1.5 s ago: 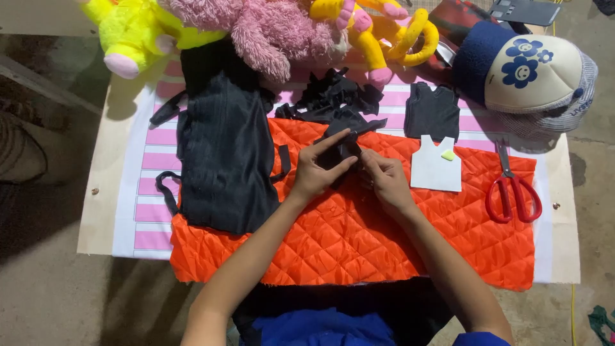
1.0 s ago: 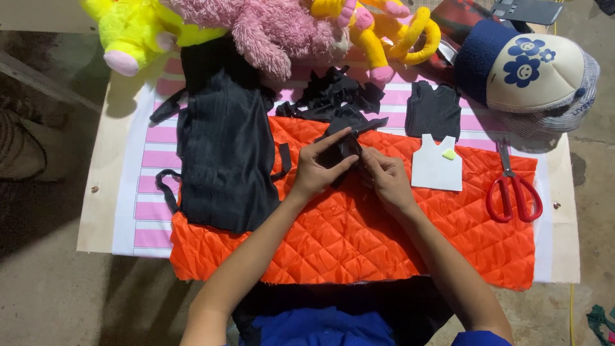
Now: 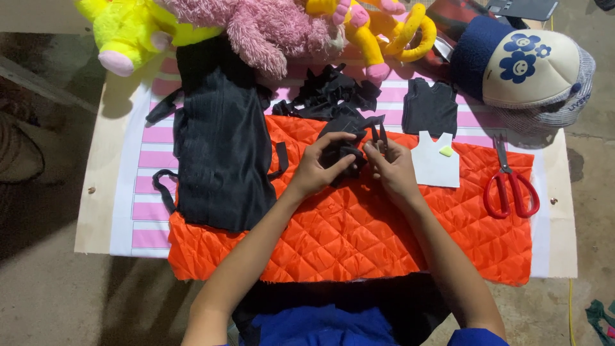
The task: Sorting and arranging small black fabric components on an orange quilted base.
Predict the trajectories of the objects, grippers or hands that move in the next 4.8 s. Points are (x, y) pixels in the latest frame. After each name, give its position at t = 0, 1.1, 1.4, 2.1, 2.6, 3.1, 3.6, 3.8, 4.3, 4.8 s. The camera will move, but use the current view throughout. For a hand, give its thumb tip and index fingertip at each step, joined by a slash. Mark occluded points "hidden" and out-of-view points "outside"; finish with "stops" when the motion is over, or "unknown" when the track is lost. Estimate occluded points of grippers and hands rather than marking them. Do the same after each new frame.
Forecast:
small black thread snips: (381, 140) (384, 137) (382, 138) (359, 152) stops
left hand: (357, 163)/(356, 139) (349, 156)/(352, 137) (350, 155)/(357, 145) (342, 145)/(337, 122) (348, 152)/(345, 124) stops
right hand: (365, 143)/(368, 156) (367, 141)/(369, 150) (367, 142)/(366, 149) (367, 148)/(377, 177) (364, 148)/(380, 174) (362, 149)/(379, 176) (361, 152)/(371, 178) stops

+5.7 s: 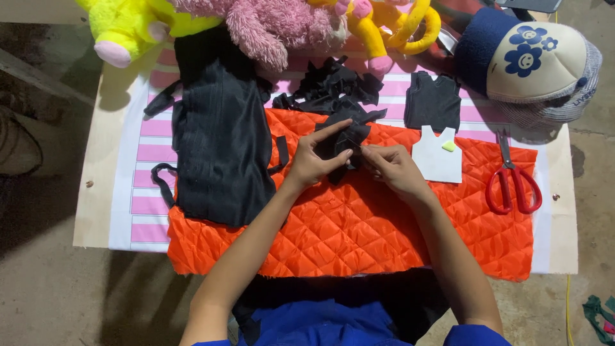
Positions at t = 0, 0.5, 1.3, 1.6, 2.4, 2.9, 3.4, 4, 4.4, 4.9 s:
small black thread snips: (359, 151) (373, 142) (393, 134) (394, 132) (387, 129) (383, 134) (363, 145) (361, 148) stops
left hand: (351, 155)/(350, 119) (344, 142)/(340, 109) (356, 156)/(347, 115) (351, 150)/(345, 123) (348, 146)/(356, 135) (350, 146)/(353, 130) (342, 134)/(338, 114) (347, 148)/(346, 124) stops
right hand: (362, 148)/(367, 174) (376, 136)/(376, 162) (371, 142)/(372, 141) (375, 138)/(377, 140) (367, 139)/(368, 139) (366, 142)/(366, 134) (368, 140)/(371, 166) (365, 145)/(384, 173) (361, 148)/(372, 176) (360, 148)/(367, 175)

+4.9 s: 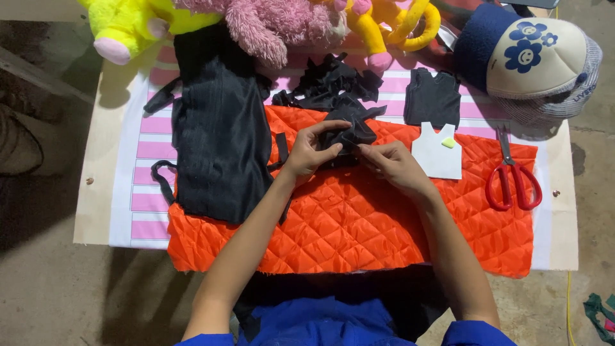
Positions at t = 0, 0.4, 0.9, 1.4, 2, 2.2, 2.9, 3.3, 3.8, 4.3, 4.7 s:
left hand: (345, 149)/(348, 125) (345, 149)/(348, 125) (346, 150)/(349, 123) (347, 150)/(349, 123) (349, 151)/(351, 123) (350, 151)/(351, 123) (349, 151)/(351, 121) (349, 150)/(351, 120) (350, 153)/(351, 123) (350, 152)/(352, 122) (337, 131)/(337, 108)
right hand: (361, 146)/(367, 174) (362, 146)/(358, 167) (362, 148)/(354, 163) (362, 149)/(353, 156) (363, 146)/(362, 169) (363, 146)/(365, 172) (364, 147)/(357, 162) (363, 146)/(354, 160) (364, 146)/(355, 159) (364, 147)/(355, 158) (368, 138)/(368, 166)

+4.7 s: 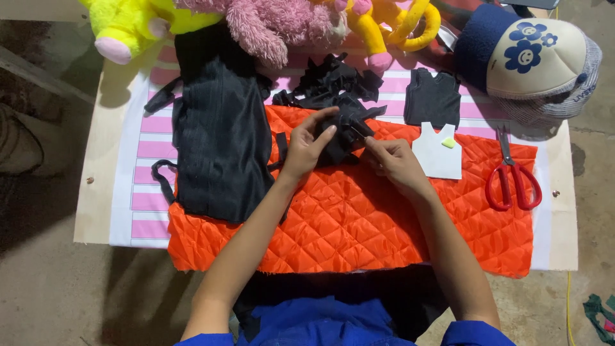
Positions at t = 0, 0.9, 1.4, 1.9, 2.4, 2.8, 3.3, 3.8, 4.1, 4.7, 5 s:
small black fabric piece: (344, 136) (352, 146) (356, 150) (353, 145) (352, 145) (353, 140) (350, 144) stops
small black thread snips: (361, 136) (385, 132) (391, 130) (388, 131) (386, 131) (388, 135) (384, 132) (385, 128) (366, 139) (360, 144) (360, 144)
left hand: (337, 130)/(337, 108) (355, 158)/(358, 137) (356, 162)/(354, 127) (353, 151)/(348, 113) (352, 154)/(349, 117) (356, 156)/(349, 100) (354, 151)/(357, 128) (350, 140)/(343, 109) (348, 138)/(340, 107) (349, 145)/(345, 114) (353, 149)/(348, 114)
right hand: (368, 138)/(368, 166) (369, 137)/(370, 143) (375, 135)/(374, 138) (367, 146)/(369, 136) (365, 151)/(367, 129) (368, 152)/(370, 125) (365, 152)/(367, 123) (374, 133)/(367, 119) (374, 133)/(370, 166) (364, 142)/(369, 173) (363, 143)/(354, 161)

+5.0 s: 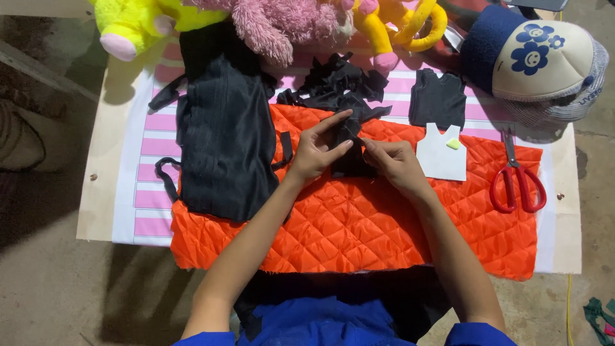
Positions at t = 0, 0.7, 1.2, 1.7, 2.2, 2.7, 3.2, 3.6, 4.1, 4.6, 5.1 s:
right hand: (366, 142)/(357, 161) (368, 142)/(357, 138) (369, 143)/(361, 137) (371, 143)/(359, 138) (370, 145)/(359, 139) (369, 146)/(359, 140) (370, 145)/(359, 139) (369, 147)/(360, 138) (369, 144)/(359, 137) (367, 142)/(355, 148) (371, 140)/(364, 158)

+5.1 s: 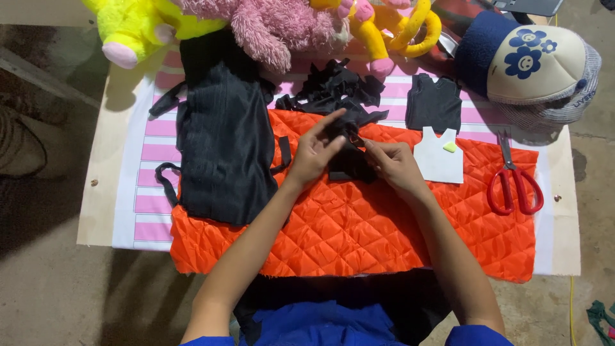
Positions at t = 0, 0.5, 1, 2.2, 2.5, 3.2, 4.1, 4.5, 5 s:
small black thread snips: (360, 141) (379, 138) (382, 136) (360, 143) (360, 145) (358, 144) (358, 144) (370, 149) (375, 140)
left hand: (346, 141)/(343, 109) (356, 156)/(345, 110) (350, 148)/(349, 120) (353, 150)/(350, 123) (353, 151)/(351, 124) (353, 148)/(349, 120) (354, 153)/(353, 125) (342, 139)/(337, 106) (349, 157)/(344, 114)
right hand: (369, 143)/(362, 161) (361, 140)/(367, 154) (366, 140)/(367, 148) (363, 141)/(378, 172) (362, 142)/(373, 172) (360, 142)/(374, 173) (359, 142)/(373, 173) (370, 132)/(381, 166) (357, 150)/(360, 140)

